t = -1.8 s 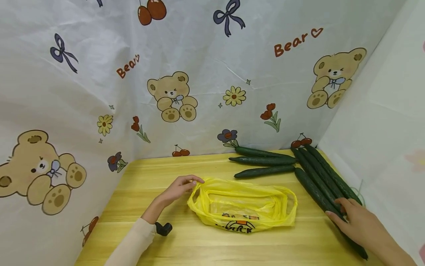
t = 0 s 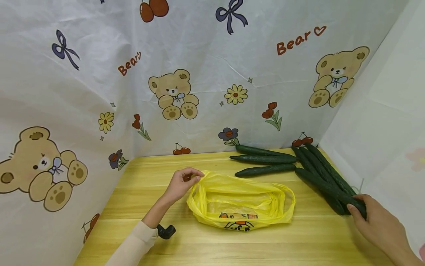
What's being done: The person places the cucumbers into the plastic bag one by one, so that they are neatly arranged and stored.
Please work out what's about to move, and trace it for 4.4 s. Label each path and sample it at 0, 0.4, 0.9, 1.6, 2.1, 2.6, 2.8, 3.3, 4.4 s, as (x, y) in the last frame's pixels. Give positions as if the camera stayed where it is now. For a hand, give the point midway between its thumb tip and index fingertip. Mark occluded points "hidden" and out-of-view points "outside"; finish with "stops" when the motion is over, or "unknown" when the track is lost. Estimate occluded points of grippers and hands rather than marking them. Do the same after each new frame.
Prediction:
long green cucumber: (331, 192) (333, 187) (318, 185) (296, 186) (273, 191) (244, 194) (237, 193) (234, 197) (228, 203)
right hand: (357, 202) (357, 198) (342, 195) (320, 193) (296, 197) (264, 194) (258, 193) (257, 196) (245, 198)

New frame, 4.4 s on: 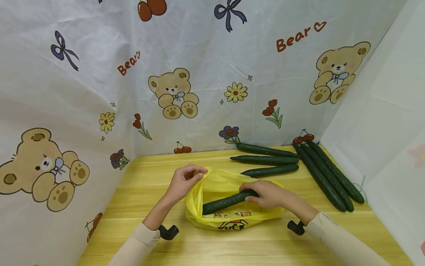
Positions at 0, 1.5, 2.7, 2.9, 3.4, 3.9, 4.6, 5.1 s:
short green cucumber: (270, 171) (270, 171) (271, 169) (275, 169) (282, 168) (276, 173) (257, 187) (241, 194)
right hand: (245, 196) (286, 169) (290, 169) (295, 169) (304, 169) (297, 173) (278, 183) (261, 189)

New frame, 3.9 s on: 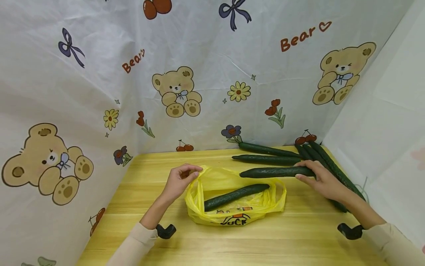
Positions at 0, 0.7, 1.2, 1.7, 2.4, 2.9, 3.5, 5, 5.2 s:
short green cucumber: (278, 172) (259, 186) (243, 193) (227, 198) (239, 206) (242, 204) stops
left hand: (202, 172) (202, 173) (202, 172) (201, 171) (201, 171) (201, 171) (206, 168) (209, 186) (207, 183)
right hand: (299, 173) (280, 183) (262, 188) (243, 194) (244, 191) (253, 186) (279, 166) (284, 167) (283, 167)

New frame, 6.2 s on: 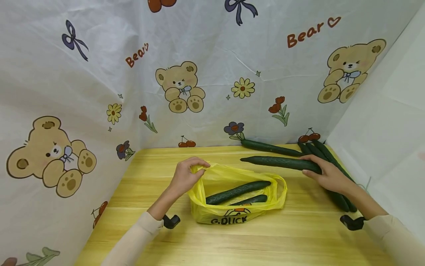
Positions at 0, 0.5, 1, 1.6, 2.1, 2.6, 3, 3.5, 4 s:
yellow plastic bag: (236, 195) (237, 194) (237, 194) (236, 193) (236, 192) (235, 191) (231, 189) stops
pointed green cucumber: (282, 163) (291, 168) (280, 176) (252, 180) (232, 186) (228, 186) (226, 182) stops
right hand: (304, 165) (314, 170) (303, 177) (274, 179) (248, 183) (244, 180) (246, 176) (260, 174) (294, 168)

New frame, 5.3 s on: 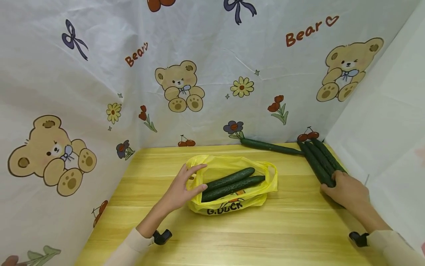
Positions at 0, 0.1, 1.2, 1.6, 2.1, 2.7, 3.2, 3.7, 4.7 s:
slender green cucumber: (322, 174) (323, 173) (330, 160) (328, 157) (307, 162) (281, 173) (259, 180) (238, 185) (229, 187)
left hand: (209, 176) (209, 184) (206, 194) (206, 192) (206, 190) stops
right hand: (333, 183) (335, 181) (351, 170) (350, 170) (340, 172) (315, 175) (290, 177) (262, 175) (250, 179)

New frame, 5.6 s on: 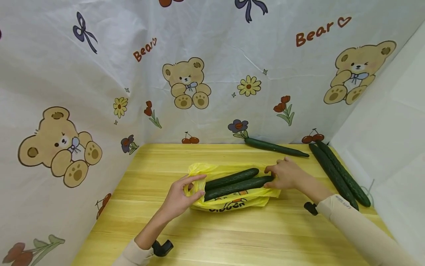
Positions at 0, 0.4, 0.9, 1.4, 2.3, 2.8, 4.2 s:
dark green cucumber: (335, 177) (335, 177) (335, 177) (335, 177) (341, 174) (346, 164) (354, 166)
right hand: (267, 181) (274, 180) (295, 179) (336, 187) (348, 182) (358, 171) (371, 171)

